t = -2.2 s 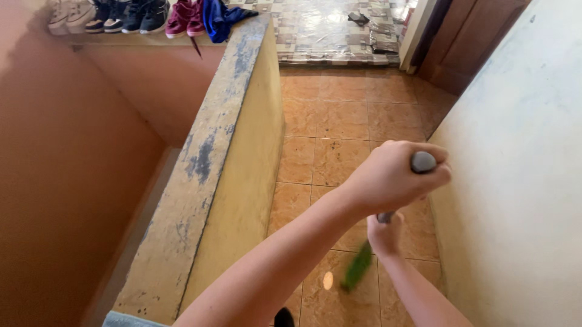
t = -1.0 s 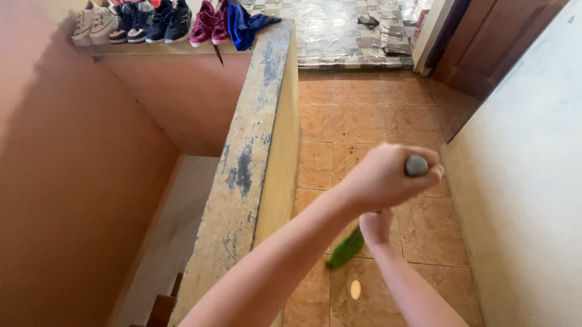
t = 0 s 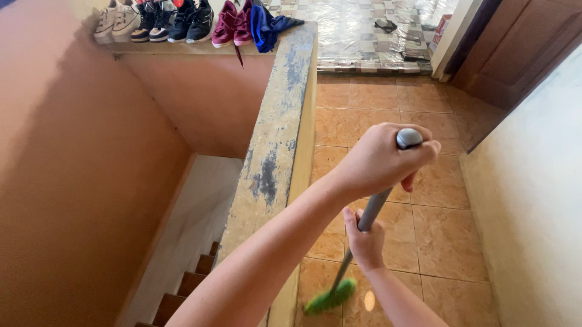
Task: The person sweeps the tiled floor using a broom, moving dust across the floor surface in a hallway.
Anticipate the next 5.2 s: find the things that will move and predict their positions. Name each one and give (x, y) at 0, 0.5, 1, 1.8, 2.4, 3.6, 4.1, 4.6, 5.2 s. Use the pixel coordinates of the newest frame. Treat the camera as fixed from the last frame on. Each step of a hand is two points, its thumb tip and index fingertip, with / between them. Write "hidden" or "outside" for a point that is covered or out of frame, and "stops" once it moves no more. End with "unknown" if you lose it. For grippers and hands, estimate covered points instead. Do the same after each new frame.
green broom with gray handle: (366, 223) (358, 182) (358, 194) (415, 143) (451, 139) (485, 158) (469, 95) (413, 106) (429, 66)
left hand: (437, 149)/(432, 165) (406, 189)/(397, 192) (420, 102)/(413, 121) (475, 81)/(462, 94) (525, 65)/(510, 82) (551, 86)/(537, 105) (517, 64)/(497, 75) (462, 24)/(453, 42) (464, 20)/(458, 32)
right hand: (348, 211)/(355, 231) (346, 173)/(350, 191) (344, 189)/(351, 207) (396, 146)/(400, 158) (429, 144)/(427, 159) (463, 164)/(462, 178) (433, 108)/(434, 120) (400, 121)/(401, 135) (401, 81)/(403, 88)

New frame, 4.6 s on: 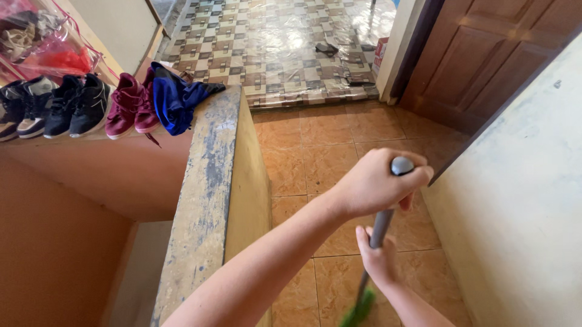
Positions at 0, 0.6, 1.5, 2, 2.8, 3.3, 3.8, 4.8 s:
green broom with gray handle: (376, 243) (386, 185) (390, 183) (448, 240) (486, 162) (529, 188) (506, 126) (509, 126)
left hand: (429, 173)/(419, 193) (430, 168)/(423, 174) (426, 172)/(421, 174) (497, 167)/(484, 184) (573, 146)/(553, 157) outside (578, 79)/(562, 88) outside/(572, 81)
right hand: (360, 230)/(365, 248) (353, 178)/(357, 185) (358, 170)/(360, 181) (426, 230)/(435, 250) (446, 157)/(440, 161) (497, 189)/(500, 207) (479, 121)/(480, 116) (485, 123)/(480, 125)

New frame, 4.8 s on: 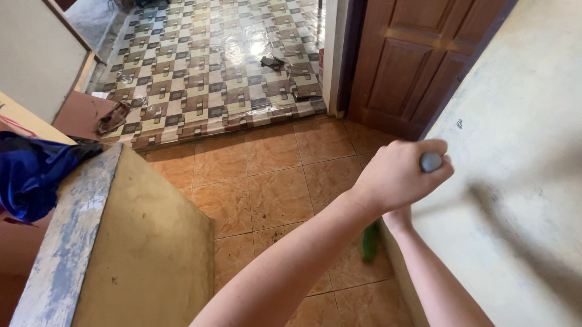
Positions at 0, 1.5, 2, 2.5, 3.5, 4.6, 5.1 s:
green broom with gray handle: (397, 204) (367, 235) (311, 259) (275, 270) (228, 269) (266, 256) outside
left hand: (448, 167)/(435, 175) (407, 196)/(398, 207) (328, 217)/(328, 226) (271, 280)/(264, 280) outside (282, 268)/(277, 268) (220, 261)/(211, 256)
right hand: (386, 185)/(384, 184) (353, 216)/(361, 234) (310, 240)/(316, 257) (268, 236)/(279, 245) (235, 246)/(245, 252) (240, 246)/(245, 252) (236, 322)/(238, 324)

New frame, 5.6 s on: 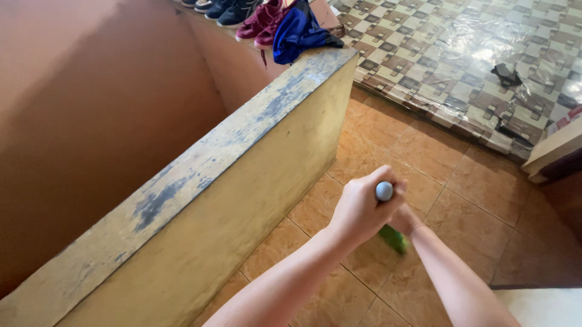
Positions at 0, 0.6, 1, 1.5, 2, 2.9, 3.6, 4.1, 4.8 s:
green broom with gray handle: (388, 213) (315, 252) (397, 205) (382, 197) (399, 195) (339, 193) (344, 142) (313, 166) (351, 126)
left hand: (407, 187)/(395, 188) (390, 166)/(377, 174) (416, 176)/(403, 181) (441, 99)/(432, 113) (448, 139)/(437, 144) (390, 112)/(381, 119) (345, 110)/(338, 115) (339, 75)/(332, 75) (358, 96)/(351, 98)
right hand: (368, 207)/(366, 194) (309, 243)/(304, 227) (370, 204)/(367, 195) (351, 206)/(340, 197) (363, 197)/(351, 185) (312, 202)/(302, 191) (341, 158)/(337, 153) (295, 185)/(289, 168) (348, 142)/(346, 142)

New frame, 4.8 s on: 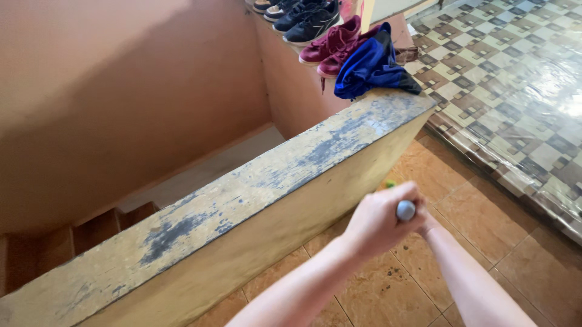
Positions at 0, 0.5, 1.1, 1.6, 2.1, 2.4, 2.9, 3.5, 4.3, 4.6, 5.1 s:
green broom with gray handle: (400, 204) (392, 244) (480, 199) (576, 284) outside outside outside outside (505, 252) (540, 246) outside
left hand: (428, 206)/(416, 204) (509, 172)/(494, 170) (549, 214)/(538, 203) outside outside outside outside outside outside outside outside
right hand: (390, 204)/(388, 202) (364, 240)/(360, 229) (451, 193)/(448, 192) (539, 272)/(537, 285) (545, 255)/(547, 258) (569, 256)/outside (577, 293)/(571, 307) (562, 240)/(559, 250) (500, 260)/(495, 270) (506, 263)/(504, 271) outside

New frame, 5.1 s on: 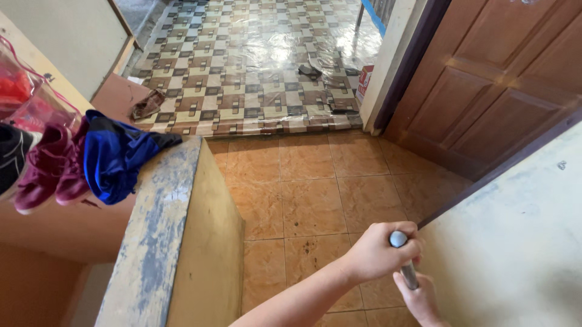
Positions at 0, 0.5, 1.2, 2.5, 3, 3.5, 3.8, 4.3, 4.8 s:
green broom with gray handle: (410, 277) (374, 260) (339, 293) (251, 229) (316, 232) (351, 218) (328, 189) (383, 192) (369, 180)
left hand: (423, 242)/(419, 250) (464, 300)/(454, 291) (361, 247)/(359, 257) (282, 228)/(287, 227) (335, 184)/(331, 194) (373, 170)/(369, 182) (400, 177)/(393, 178) (401, 132)/(398, 143) (415, 123)/(408, 135)
right hand: (395, 271)/(403, 284) (357, 239)/(361, 230) (330, 271)/(334, 284) (255, 212)/(257, 224) (330, 205)/(329, 212) (345, 212)/(348, 217) (321, 182)/(326, 193) (371, 195)/(377, 205) (356, 179)/(357, 186)

